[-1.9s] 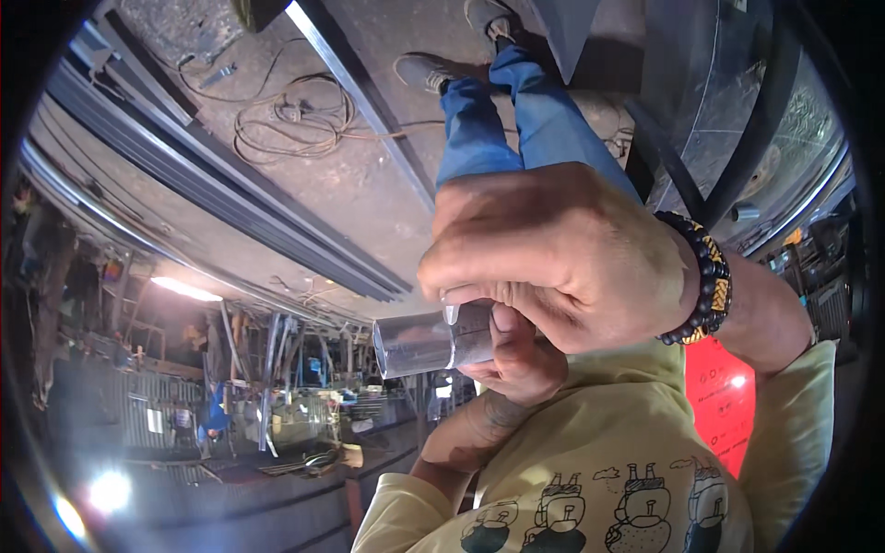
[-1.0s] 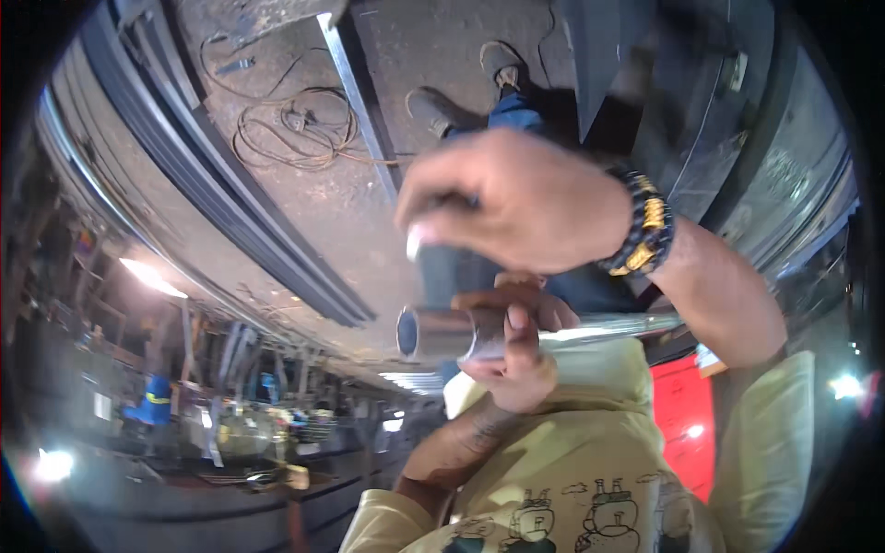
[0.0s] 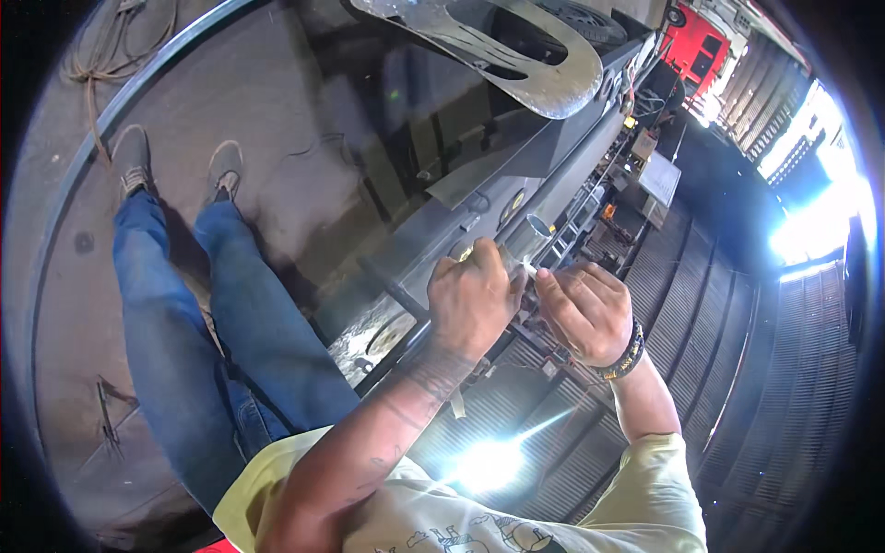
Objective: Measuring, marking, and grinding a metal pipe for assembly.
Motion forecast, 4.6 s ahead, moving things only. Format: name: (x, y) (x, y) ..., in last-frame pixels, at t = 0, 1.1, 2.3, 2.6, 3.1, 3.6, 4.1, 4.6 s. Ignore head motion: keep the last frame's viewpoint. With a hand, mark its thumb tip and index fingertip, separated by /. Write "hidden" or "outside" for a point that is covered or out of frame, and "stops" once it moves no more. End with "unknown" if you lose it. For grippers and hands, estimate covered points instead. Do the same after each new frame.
bent steel pipe frame: (523, 241) (526, 243) (512, 308) (494, 317) (427, 322) (327, 309) (331, 343) (331, 343)
white marking chalk: (530, 270) (603, 258) (496, 253) (491, 247) (482, 248) (563, 257) (416, 427) (443, 446)
curled gray pipe-wrap strip: (506, 260) (511, 262) (497, 301) (484, 300) (462, 307) (396, 265) (255, 190) hidden
left hand: (518, 275)/(494, 259) (518, 274)/(491, 255) (507, 294)/(487, 251) (505, 292)/(480, 246) (493, 294)/(472, 282) (456, 260)/(438, 246) (332, 244)/(315, 222) unknown
right hand: (550, 297)/(547, 275) (621, 262)/(621, 250) (487, 243)/(484, 258) (486, 235)/(481, 252) (487, 233)/(472, 245) (575, 248)/(559, 248) (422, 432)/(416, 421) (443, 450)/(449, 435)

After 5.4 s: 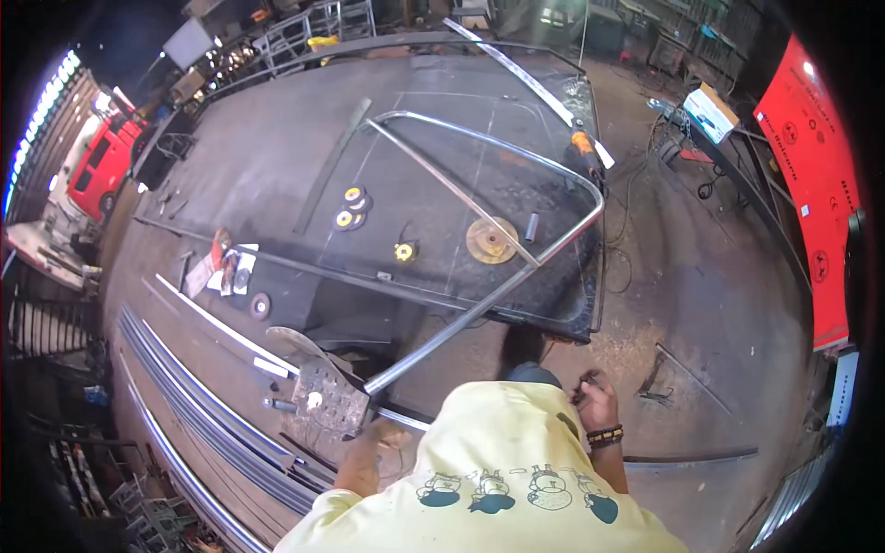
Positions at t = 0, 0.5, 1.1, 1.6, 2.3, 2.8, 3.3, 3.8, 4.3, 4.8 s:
bent steel pipe frame: (520, 276) (520, 276) (517, 284) (521, 281) (521, 281) (521, 281) (521, 281) (518, 271) (517, 274) (557, 232)
white marking chalk: (535, 327) (554, 347) hidden hidden hidden hidden hidden hidden hidden hidden
orange angle grinder: (585, 147) (585, 147) (585, 147) (585, 147) (609, 163) (662, 276) (523, 314) (664, 333) (661, 477) (626, 515)
left hand: (402, 433)/(400, 439) (436, 438)/(434, 441) (460, 337)/(447, 344) (507, 346)/(500, 347) (482, 453)/(479, 450) (547, 332)/(543, 339) (563, 351)/(542, 313) (458, 355)/(442, 332) (440, 344)/(451, 313) (505, 296)/(520, 289)
right hand: (584, 380)/(582, 374) (550, 346)/(549, 342) (477, 268)/(484, 261) (603, 198)/(611, 200) (626, 175)/(637, 179) (684, 324)/(689, 320) (543, 390)/(560, 345) (630, 376)/(635, 341) (627, 486)/(631, 475) (599, 514)/(603, 505)

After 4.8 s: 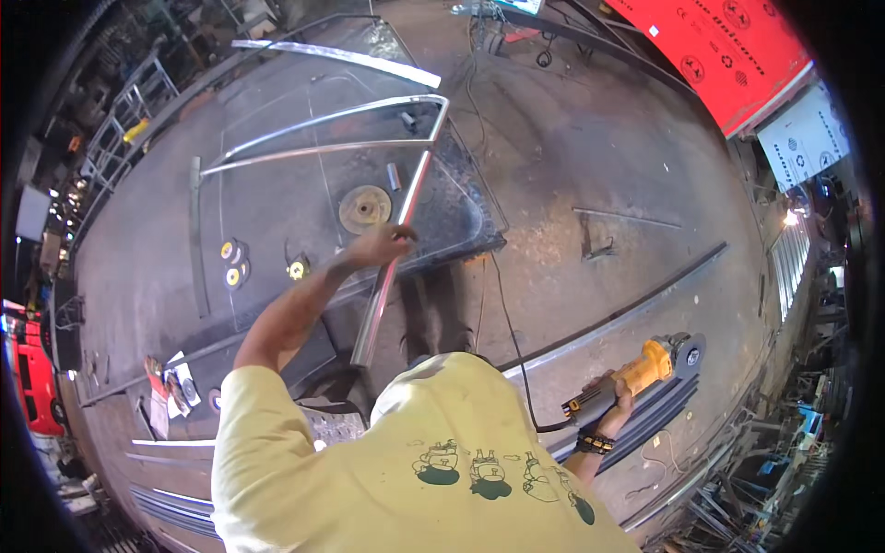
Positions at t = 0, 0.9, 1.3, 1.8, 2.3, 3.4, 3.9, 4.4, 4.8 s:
bent steel pipe frame: (422, 166) (477, 170) (479, 190) (479, 184) (486, 190) (486, 190) (486, 190) (482, 201) (479, 199)
orange angle grinder: (646, 369) (575, 493) (469, 541) (436, 491) (462, 473) (480, 418) (469, 403) (435, 389) (433, 392)
left hand: (404, 248)/(414, 234) (488, 266)/(497, 250) (479, 295)/(490, 278) (478, 311)/(488, 304) (370, 444)/(419, 465) (405, 414)/(438, 417) (402, 362)/(425, 365) (478, 254)/(494, 251) (480, 248)/(492, 247)
right hand: (621, 382)/(619, 372) (534, 495)/(543, 499) (474, 511)/(476, 527) (416, 470)/(421, 502) (438, 460)/(462, 492) (471, 438)/(487, 440) (444, 388)/(461, 405) (412, 373)/(431, 389) (412, 373)/(429, 388)

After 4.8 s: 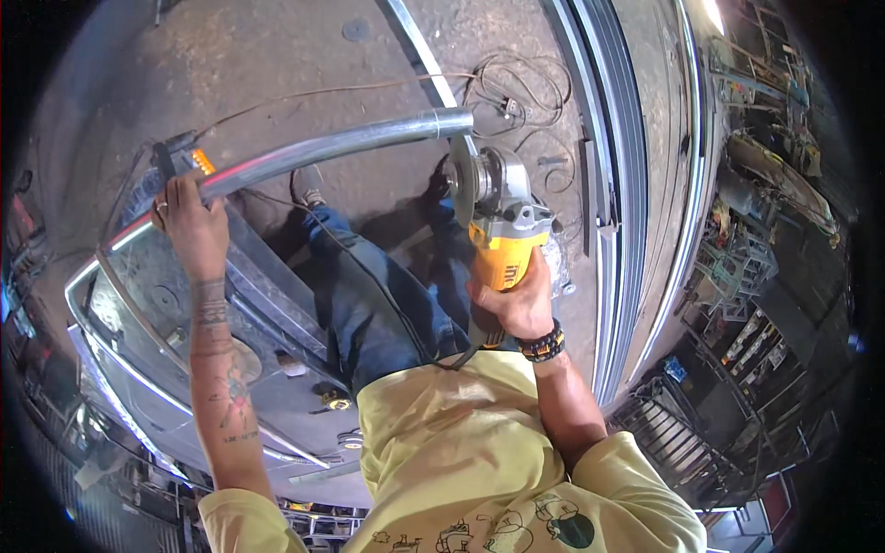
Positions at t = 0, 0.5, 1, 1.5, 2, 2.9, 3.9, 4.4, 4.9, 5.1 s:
bent steel pipe frame: (145, 224) (163, 211) (168, 206) (165, 206) (165, 207) (161, 204) (160, 205) (163, 205) (158, 210) (158, 211)
orange angle grinder: (505, 242) (506, 235) (507, 236) (508, 236) (510, 230) (514, 228) (510, 228) (513, 225) stops
right hand: (473, 285)/(496, 246) (472, 286)/(497, 247) (472, 285)/(496, 243) (471, 284)/(494, 239) (472, 282)/(495, 238) (478, 271)/(496, 234) (476, 269)/(492, 236) (477, 262)/(492, 239) (474, 269)/(491, 230) (472, 269)/(489, 232)

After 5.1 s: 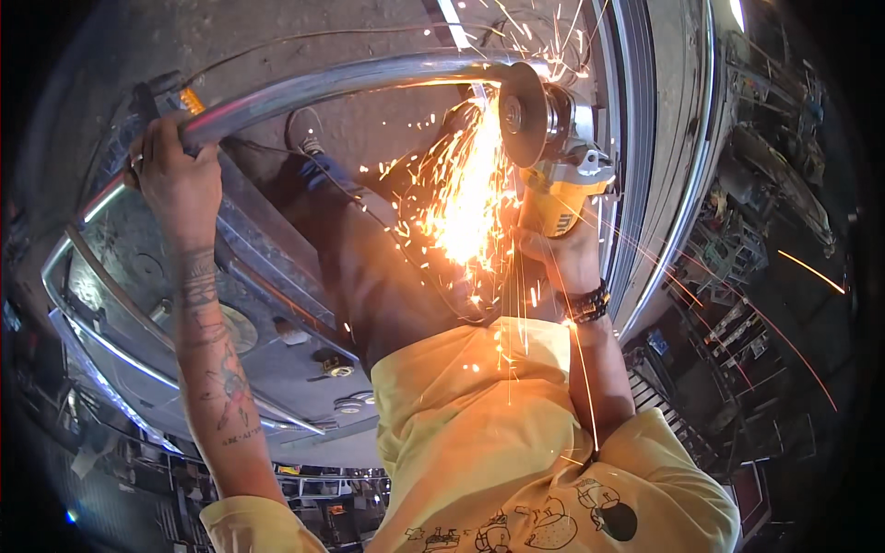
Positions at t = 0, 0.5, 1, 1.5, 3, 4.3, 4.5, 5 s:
bent steel pipe frame: (138, 166) (135, 165) (135, 166) (137, 165) (134, 171) (116, 189) stops
orange angle grinder: (561, 185) (558, 186) (559, 185) (553, 186) (536, 165) (558, 184) stops
left hand: (197, 133)/(185, 117) (203, 127)/(189, 115) (202, 127)/(189, 115) (202, 131)/(188, 114) (205, 132)/(193, 120) (214, 141)/(197, 120) stops
right hand: (515, 234)/(533, 194) (514, 229)/(534, 186) (512, 227)/(532, 192) (514, 228)/(536, 188) (498, 211)/(514, 174) (524, 240)/(547, 197) stops

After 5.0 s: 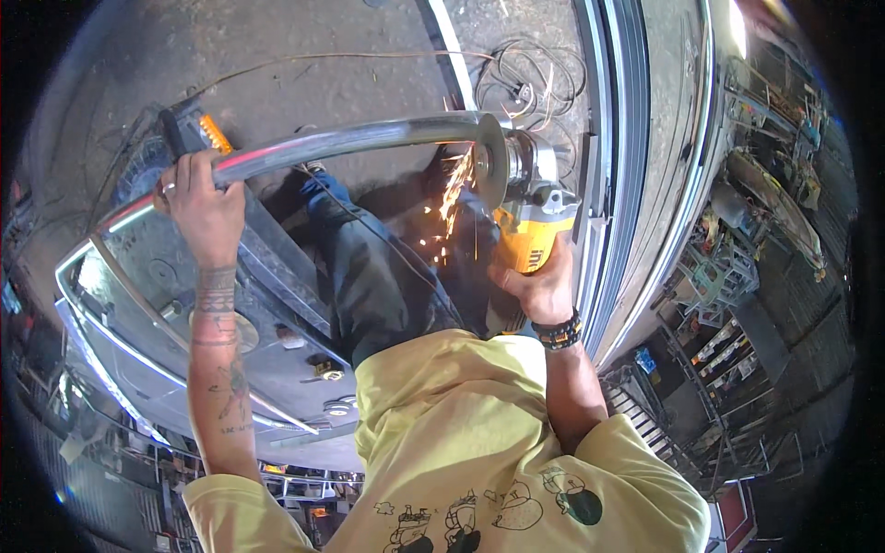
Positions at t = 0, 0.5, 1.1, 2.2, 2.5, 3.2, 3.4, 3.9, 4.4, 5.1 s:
bent steel pipe frame: (144, 206) (147, 204) (144, 205) (139, 208) (138, 212) (126, 220) (130, 219) (124, 217) (121, 224) (117, 234)
orange angle grinder: (531, 221) (537, 222) (535, 210) (534, 202) (533, 203) (715, 220) (718, 201) (665, 179) (687, 230) (706, 252)
left hand: (231, 171)/(219, 154) (232, 171)/(220, 153) (233, 172)/(220, 156) (237, 176)/(221, 157) (232, 175)/(217, 158) (224, 173)/(209, 158) (233, 180)/(218, 161) (253, 197)/(248, 173) (136, 185)/(137, 140) (87, 282)/(84, 266)
right hand: (493, 272)/(512, 233) (492, 261)/(513, 223) (493, 259)/(508, 227) (499, 242)/(512, 207) (496, 247)/(508, 212) (680, 246)/(678, 213) (689, 217)/(694, 189) (652, 183)/(659, 160) (668, 238)/(672, 207) (645, 292)/(666, 257)

